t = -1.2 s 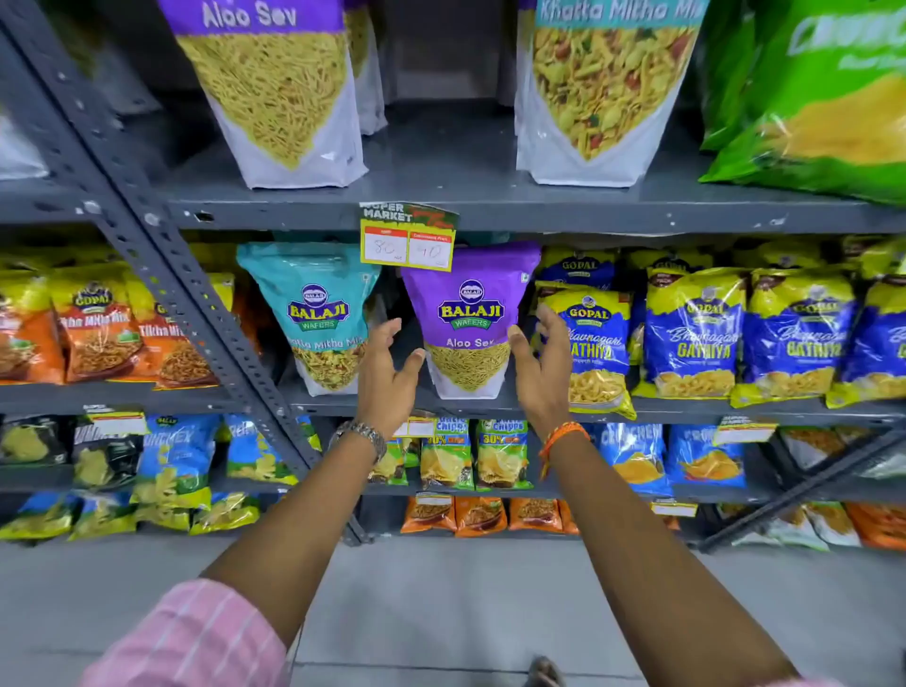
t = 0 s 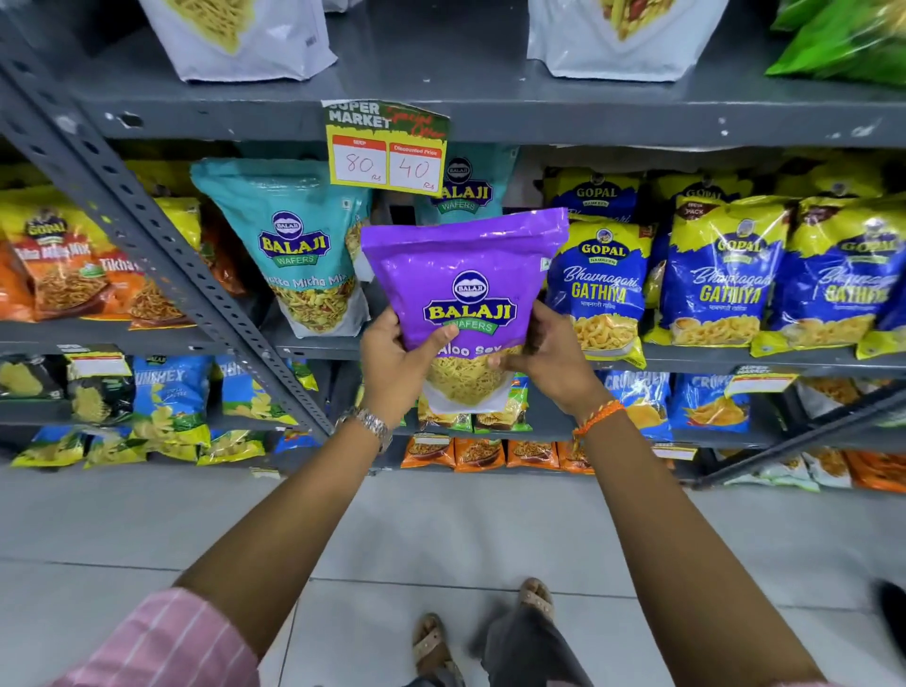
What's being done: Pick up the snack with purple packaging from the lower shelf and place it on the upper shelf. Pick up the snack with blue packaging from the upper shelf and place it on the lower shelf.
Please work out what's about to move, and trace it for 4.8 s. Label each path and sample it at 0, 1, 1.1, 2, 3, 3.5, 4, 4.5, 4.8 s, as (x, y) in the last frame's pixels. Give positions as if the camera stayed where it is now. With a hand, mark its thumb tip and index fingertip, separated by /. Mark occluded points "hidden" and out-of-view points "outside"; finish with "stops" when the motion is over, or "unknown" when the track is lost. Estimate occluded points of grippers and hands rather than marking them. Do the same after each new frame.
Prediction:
purple Balaji Aloo Sev pouch: (466, 314) outside outside outside stops
teal Balaji Khatta Mitha Mix pouch: (623, 28) (623, 28) (623, 28) (623, 28) outside outside (652, 82) (488, 351) (472, 306)
left hand: (453, 330)/(433, 304) outside outside outside outside outside (660, 83)/(594, 20) (485, 366)/(459, 328) (467, 321)/(448, 295)
right hand: (486, 364)/(500, 312) outside outside outside outside outside (659, 224)/(701, 101) (507, 402)/(521, 342) (486, 361)/(500, 308)

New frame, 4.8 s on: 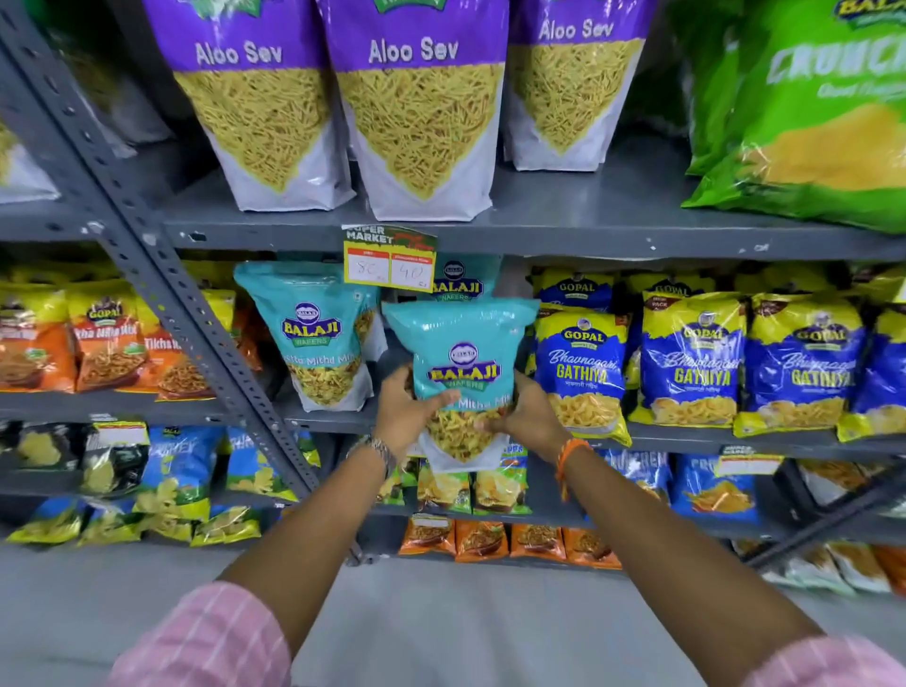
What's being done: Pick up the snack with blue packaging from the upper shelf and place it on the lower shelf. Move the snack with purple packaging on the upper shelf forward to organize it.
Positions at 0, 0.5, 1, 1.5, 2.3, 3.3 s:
purple Balaji Aloo Sev pouch: (418, 78) (418, 78) (418, 78) (418, 78) (417, 44) (582, 34)
teal Balaji Khatta Mitha Mix pouch: (463, 382) (449, 336) stops
left hand: (457, 395)/(441, 372) (443, 347)/(424, 327) (444, 352)/(430, 325) (420, 364)/(395, 338) (387, 108)/(373, 116) (556, 114)/(518, 109)
right hand: (475, 433)/(489, 385) (459, 381)/(480, 340) (459, 382)/(481, 344) (473, 372)/(514, 335) (438, 144)/(483, 86) (596, 136)/(613, 77)

